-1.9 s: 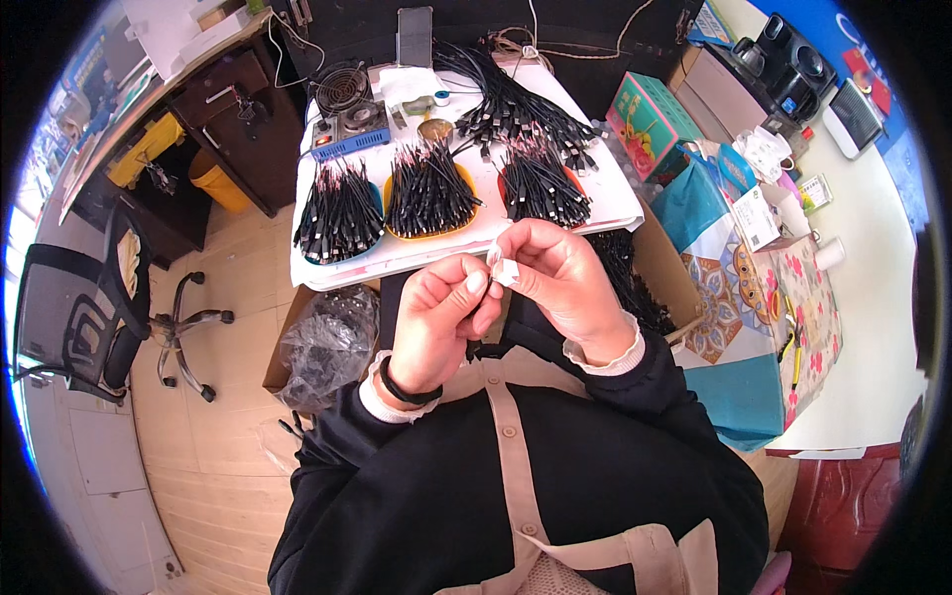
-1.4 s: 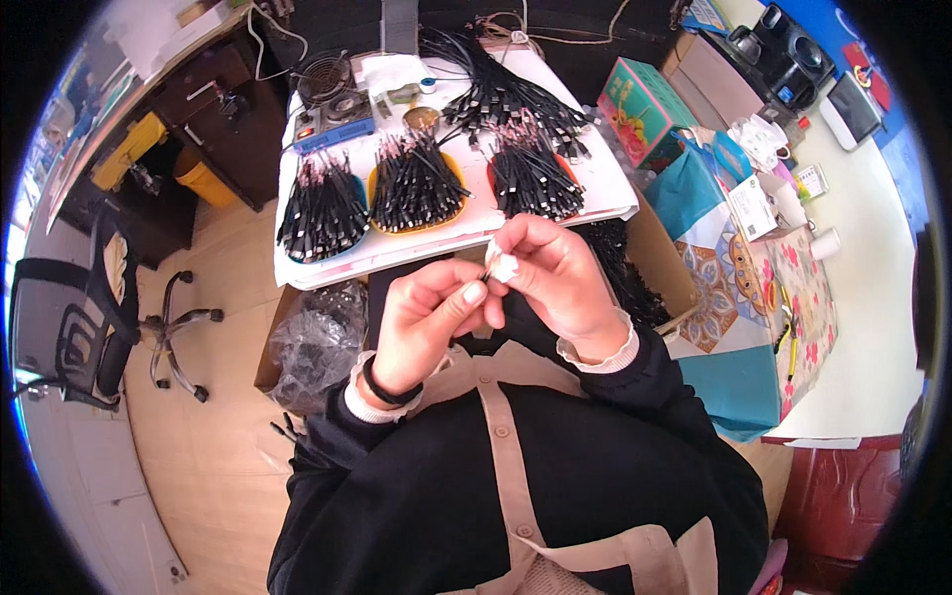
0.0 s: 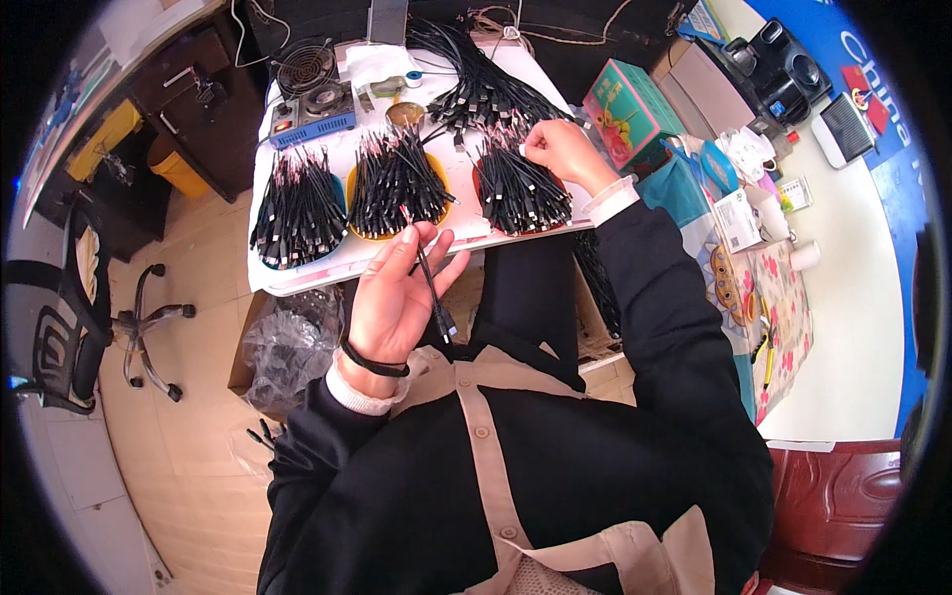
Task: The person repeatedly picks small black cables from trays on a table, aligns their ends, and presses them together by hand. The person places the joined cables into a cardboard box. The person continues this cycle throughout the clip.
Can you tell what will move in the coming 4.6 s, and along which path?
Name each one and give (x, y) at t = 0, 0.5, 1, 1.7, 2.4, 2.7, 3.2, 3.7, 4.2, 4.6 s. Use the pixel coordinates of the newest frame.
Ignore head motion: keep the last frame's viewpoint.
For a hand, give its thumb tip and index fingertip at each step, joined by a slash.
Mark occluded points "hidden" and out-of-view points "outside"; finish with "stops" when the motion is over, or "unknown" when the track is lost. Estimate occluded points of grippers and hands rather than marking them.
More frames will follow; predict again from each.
short black cable bunch: (430, 283) (422, 279) (454, 268) (471, 322) (478, 350) (477, 349) (490, 305) (459, 260) (446, 264) (426, 121)
short black cable: (533, 173) (535, 171) (494, 239) (480, 327) (487, 351) (485, 350) hidden hidden hidden hidden
long black USB cable: hidden hidden hidden hidden hidden hidden hidden (526, 106) (576, 118) (450, 223)
left hand: (404, 233)/(422, 228) (394, 231)/(408, 225) (439, 230)/(454, 212) (477, 262)/(497, 259) (467, 277)/(495, 288) (466, 284)/(493, 297) (490, 307)/(501, 301) (456, 271)/(469, 269) (445, 244)/(462, 247) (419, 93)/(445, 77)
right hand: (525, 153)/(531, 151) (525, 148)/(532, 146) (499, 219)/(510, 214) (491, 256)/(493, 242) (512, 261)/(498, 258) (506, 268)/(493, 258) (503, 279)/(478, 271) (537, 105)/(542, 105) (562, 70)/(563, 74) (472, 301)/(479, 292)

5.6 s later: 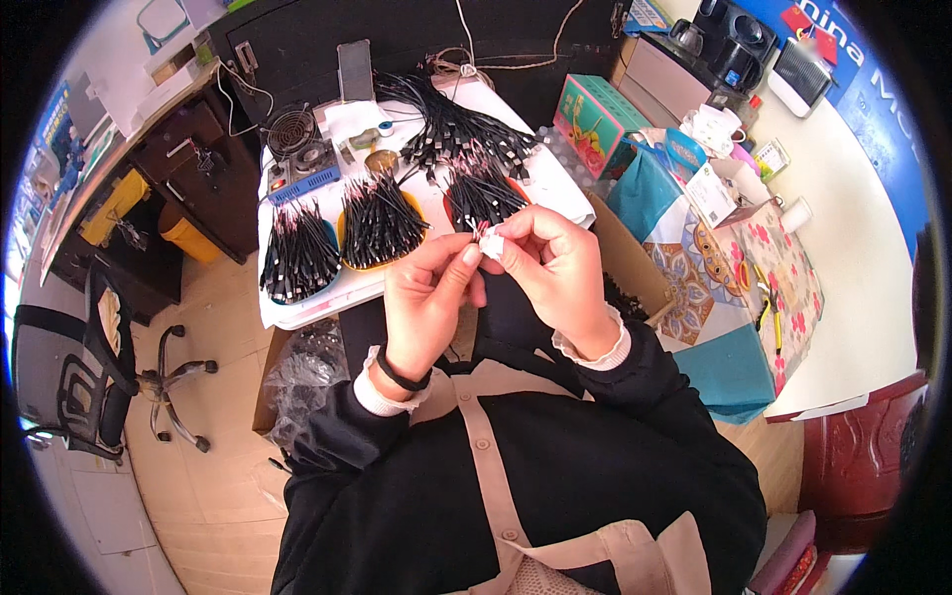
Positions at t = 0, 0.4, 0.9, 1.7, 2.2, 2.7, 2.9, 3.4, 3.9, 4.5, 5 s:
short black cable bunch: (476, 245) (485, 259) (481, 266) (482, 278) (491, 299) (488, 296) (484, 300) (476, 293) (472, 311) stops
long black USB cable: (478, 320) (471, 332) (471, 330) (469, 338) hidden hidden hidden hidden hidden hidden hidden
left hand: (473, 253)/(486, 244) (479, 264)/(497, 269) (470, 275)/(486, 280) (474, 286)/(489, 288) (480, 304)/(496, 308) (480, 299)/(495, 303) (477, 300)/(492, 308) (471, 302)/(480, 305) (463, 319)/(471, 329) (469, 328)/(476, 310) (470, 329)/(471, 320)
right hand: (492, 247)/(493, 244) (506, 253)/(498, 251) (500, 258)/(493, 250) (506, 271)/(492, 259) (506, 285)/(496, 280) (496, 280)/(483, 258) (491, 285)/(474, 262) (495, 267)/(499, 280) (519, 281)/(512, 265) (499, 311)/(501, 306) (500, 318)/(497, 303)

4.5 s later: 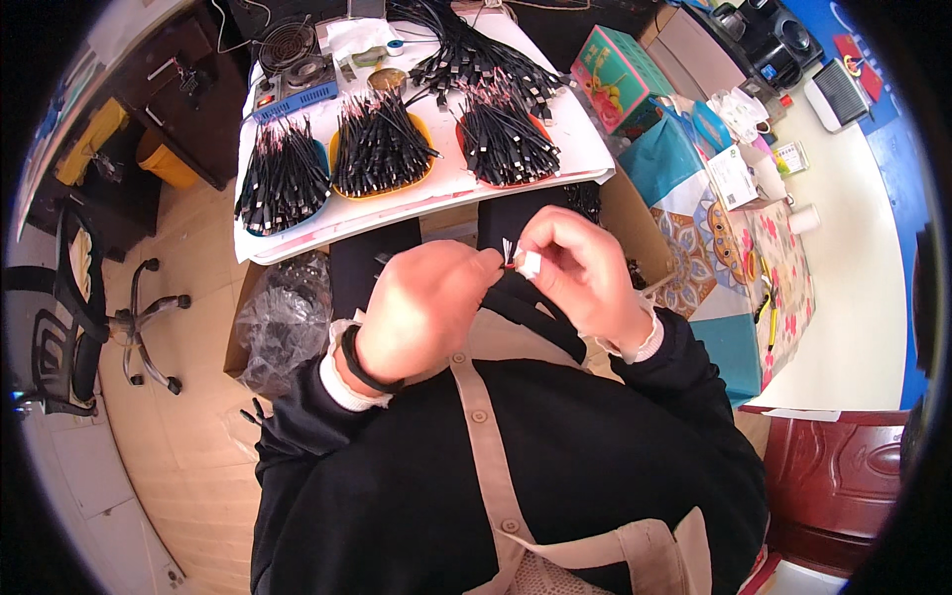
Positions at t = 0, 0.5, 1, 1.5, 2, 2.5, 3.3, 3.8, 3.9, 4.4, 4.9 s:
short black cable bunch: (504, 262) (496, 265) (496, 270) (489, 292) (474, 285) (491, 289) (483, 282) (495, 296) (486, 295) (474, 249) (390, 51)
left hand: (484, 280)/(495, 260) (482, 280)/(485, 270) (487, 282)/(492, 277) (478, 295)/(491, 297) (465, 290)/(478, 287) (478, 291)/(486, 285) (474, 283)/(486, 278) (480, 297)/(499, 290) (473, 298)/(489, 290) (465, 246)/(479, 238) (388, 48)/(387, 45)
right hand: (522, 264)/(525, 259) (520, 272)/(522, 255) (521, 279)/(522, 257) (518, 290)/(512, 267) (543, 241)/(542, 221) (502, 281)/(501, 282) (515, 283)/(507, 276) (506, 288)/(509, 282) (500, 290)/(502, 283) (482, 242)/(483, 233) (396, 244)/(371, 262)

